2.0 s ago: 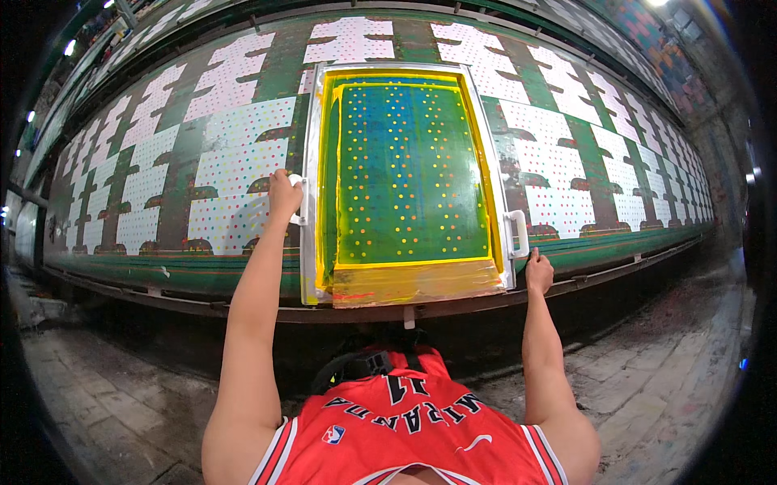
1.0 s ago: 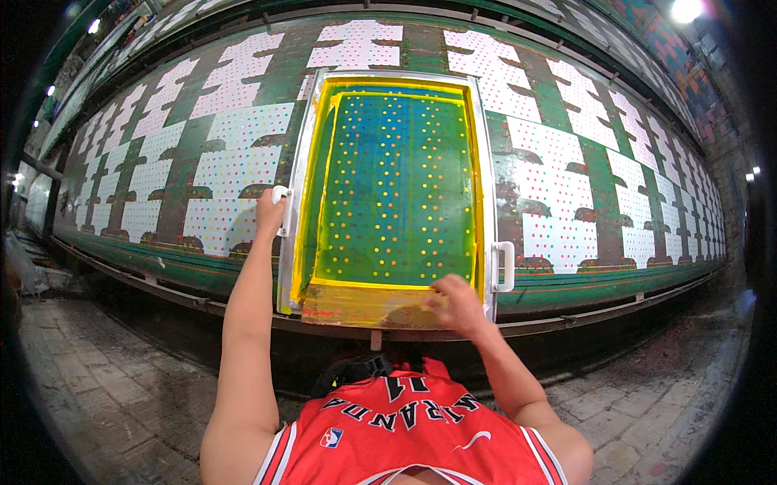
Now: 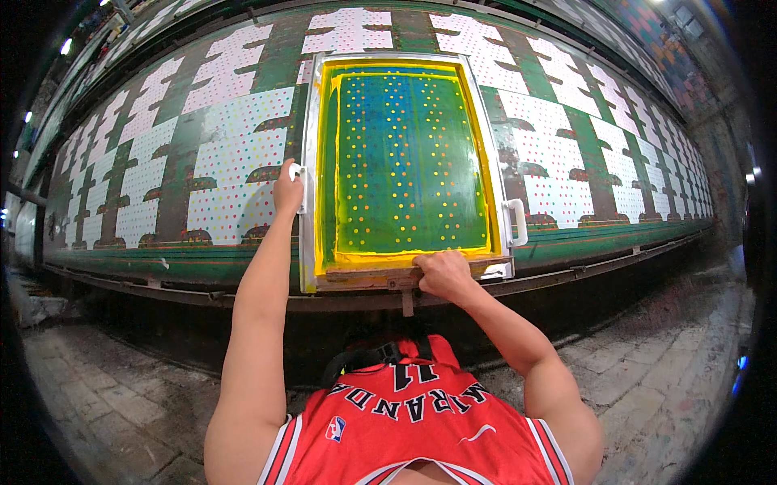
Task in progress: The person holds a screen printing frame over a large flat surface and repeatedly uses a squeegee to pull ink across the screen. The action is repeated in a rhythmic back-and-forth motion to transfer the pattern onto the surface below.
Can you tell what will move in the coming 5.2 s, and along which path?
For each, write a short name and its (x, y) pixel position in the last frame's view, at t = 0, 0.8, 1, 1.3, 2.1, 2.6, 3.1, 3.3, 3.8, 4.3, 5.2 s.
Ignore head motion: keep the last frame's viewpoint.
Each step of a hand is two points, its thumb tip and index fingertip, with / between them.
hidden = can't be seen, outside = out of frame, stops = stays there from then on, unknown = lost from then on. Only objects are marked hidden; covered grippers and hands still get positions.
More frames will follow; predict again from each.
aluminium screen printing frame with green mesh: (404, 165) (399, 161) (396, 156) (394, 151) (398, 156) (404, 161) (405, 163) (405, 163) (410, 159) (411, 161) (530, 151)
wooden squeegee with yellow ink: (407, 272) (404, 161) (401, 117) (399, 81) (405, 87) (415, 196) (416, 272) (414, 271) (562, 254) stops
left hand: (297, 178)/(292, 160) (295, 183)/(290, 167) (295, 184)/(289, 169) (294, 186)/(289, 169) (293, 188)/(287, 171) (295, 181)/(287, 162) (293, 179)/(287, 160) (292, 178)/(285, 163) (288, 181)/(279, 178) (283, 182)/(277, 181) (432, 166)/(421, 163)
right hand: (428, 277)/(429, 269) (409, 169)/(411, 162) (405, 123)/(407, 120) (401, 84)/(404, 82) (406, 86)/(408, 85) (419, 201)/(420, 198) (410, 287)/(416, 273) (421, 283)/(431, 261) (513, 217)/(514, 220) (509, 217)/(507, 223) (600, 207)/(596, 214)

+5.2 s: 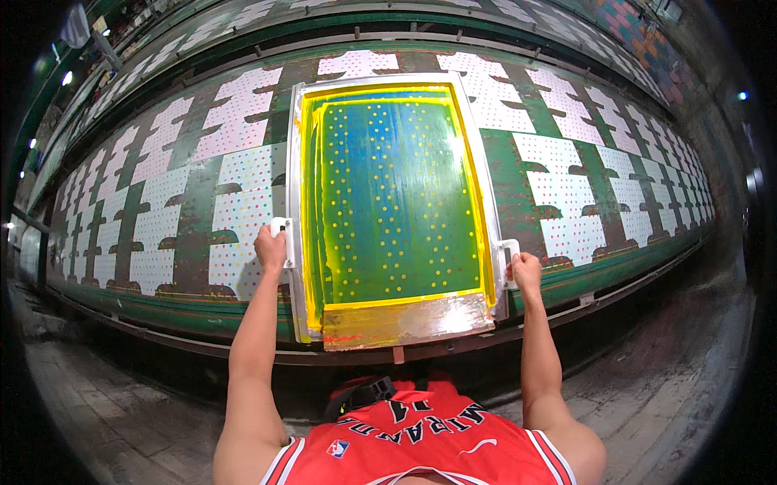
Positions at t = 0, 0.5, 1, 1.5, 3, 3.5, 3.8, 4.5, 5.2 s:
aluminium screen printing frame with green mesh: (391, 201) (414, 206) (424, 205) (425, 208) stops
wooden squeegee with yellow ink: (408, 321) (408, 321) (408, 321) (408, 321) (408, 321) (440, 317) (440, 317) (444, 307) (444, 318)
left hand: (282, 233)/(274, 230) (302, 241)/(292, 236) (317, 239)/(308, 235) (321, 240)/(311, 236) (323, 237)/(312, 235) (324, 237)/(313, 236) (324, 236)/(313, 236) (326, 237)/(314, 222) (325, 238)/(318, 220)
right hand: (515, 254)/(510, 263) (528, 262)/(523, 270) (536, 258)/(534, 270) (535, 260)/(534, 271) (473, 308)/(475, 303) (465, 348)/(451, 326) (466, 339)/(452, 323) (455, 312)/(455, 305) (458, 332)/(459, 324)

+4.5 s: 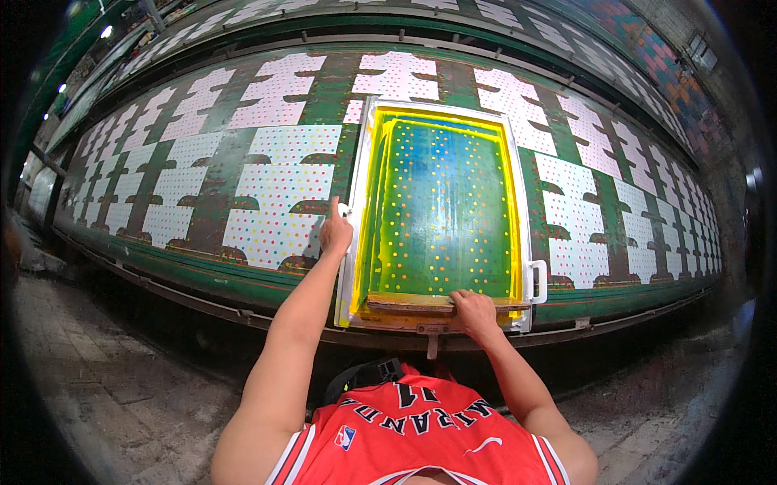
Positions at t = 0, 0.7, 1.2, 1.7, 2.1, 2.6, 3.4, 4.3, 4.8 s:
wooden squeegee with yellow ink: (444, 308) (443, 319) (449, 261) (447, 149) (449, 127) (448, 137) (439, 321) (566, 316) (566, 316)
left hand: (345, 220)/(336, 203) (344, 220)/(340, 203) (341, 224)/(338, 206) (337, 227)/(335, 208) (336, 230)/(334, 211) (336, 226)/(333, 209) (337, 218)/(334, 200) (330, 220)/(327, 199) (326, 213)/(324, 194)
right hand: (456, 309)/(456, 303) (454, 331)/(457, 322) (458, 272)/(458, 266) (451, 155)/(454, 155) (455, 130)/(456, 129) (453, 139)/(457, 138) (443, 330)/(450, 321) (533, 274)/(539, 270) (526, 274)/(529, 278)

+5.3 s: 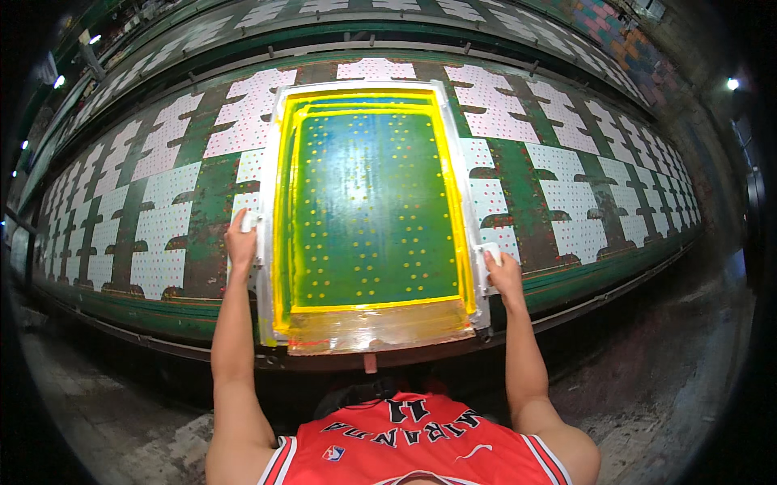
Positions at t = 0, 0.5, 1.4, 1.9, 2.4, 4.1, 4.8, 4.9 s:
aluminium screen printing frame with green mesh: (369, 206) (440, 208) (458, 213) (456, 216) stops
wooden squeegee with yellow ink: (380, 329) (380, 329) (380, 329) (380, 329) (472, 319) (480, 322) stops
left hand: (253, 224)/(244, 206) (332, 237)/(320, 220) (352, 239)/(342, 220) (351, 242)/(341, 221) (354, 243)/(346, 221) (350, 245)/(342, 232) stops
right hand: (485, 254)/(489, 260) (537, 253)/(536, 264) (550, 252)/(549, 264) (546, 255)/(552, 256) (493, 345)/(485, 320) (510, 298)/(510, 290) (496, 342)/(493, 325) (494, 342)/(489, 324)

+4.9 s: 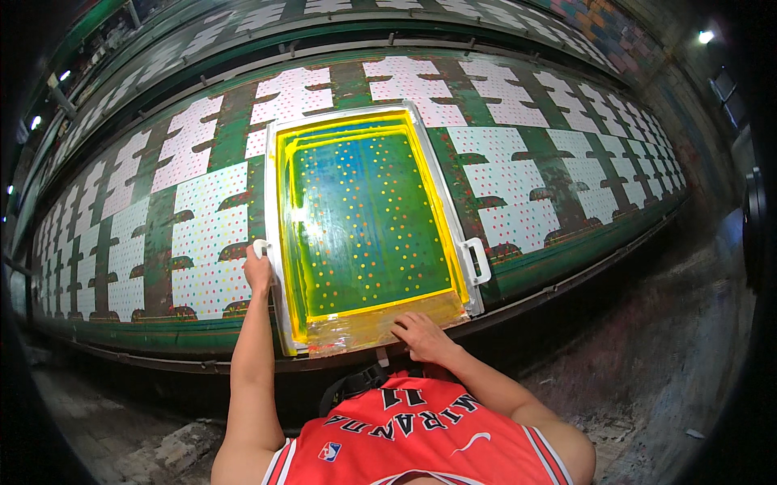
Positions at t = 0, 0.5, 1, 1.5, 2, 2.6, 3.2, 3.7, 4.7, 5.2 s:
wooden squeegee with yellow ink: (387, 324) (386, 313) (391, 320) (384, 266) (362, 169) (354, 133) (365, 180) (394, 299) (381, 326) (381, 326)
right hand: (408, 348)/(396, 330) (397, 320)/(395, 312) (401, 329)/(400, 322) (387, 275)/(387, 266) (364, 168)/(365, 165) (356, 126)/(354, 124) (367, 168)/(367, 167) (393, 301)/(394, 296) (481, 260)/(487, 248) (472, 255)/(476, 256)

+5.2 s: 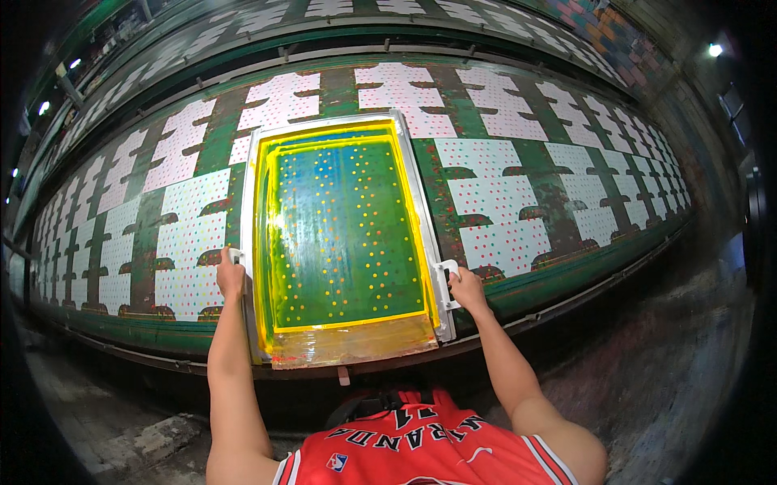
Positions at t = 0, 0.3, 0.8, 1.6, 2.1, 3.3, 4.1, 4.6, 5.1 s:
aluminium screen printing frame with green mesh: (339, 232) (339, 233) (383, 209) (481, 200) (479, 201) (496, 202) (484, 208) (488, 207) (492, 210)
wooden squeegee with yellow ink: (354, 343) (354, 343) (354, 343) (354, 343) (354, 343) (354, 343) (471, 311) (480, 304) (487, 284)
left hand: (234, 266)/(227, 247) (231, 265)/(227, 246) (249, 239)/(247, 218) (381, 239)/(371, 225) (379, 243)/(368, 228) (405, 239)/(394, 223) (400, 247)/(391, 224) (408, 243)/(395, 223) (410, 240)/(402, 217)
right hand: (451, 276)/(456, 277) (452, 276)/(454, 280) (494, 258)/(494, 264) (564, 242)/(563, 247) (563, 243)/(561, 248) (573, 243)/(572, 249) (550, 317)/(543, 296) (542, 311)/(529, 299) (538, 282)/(527, 273)

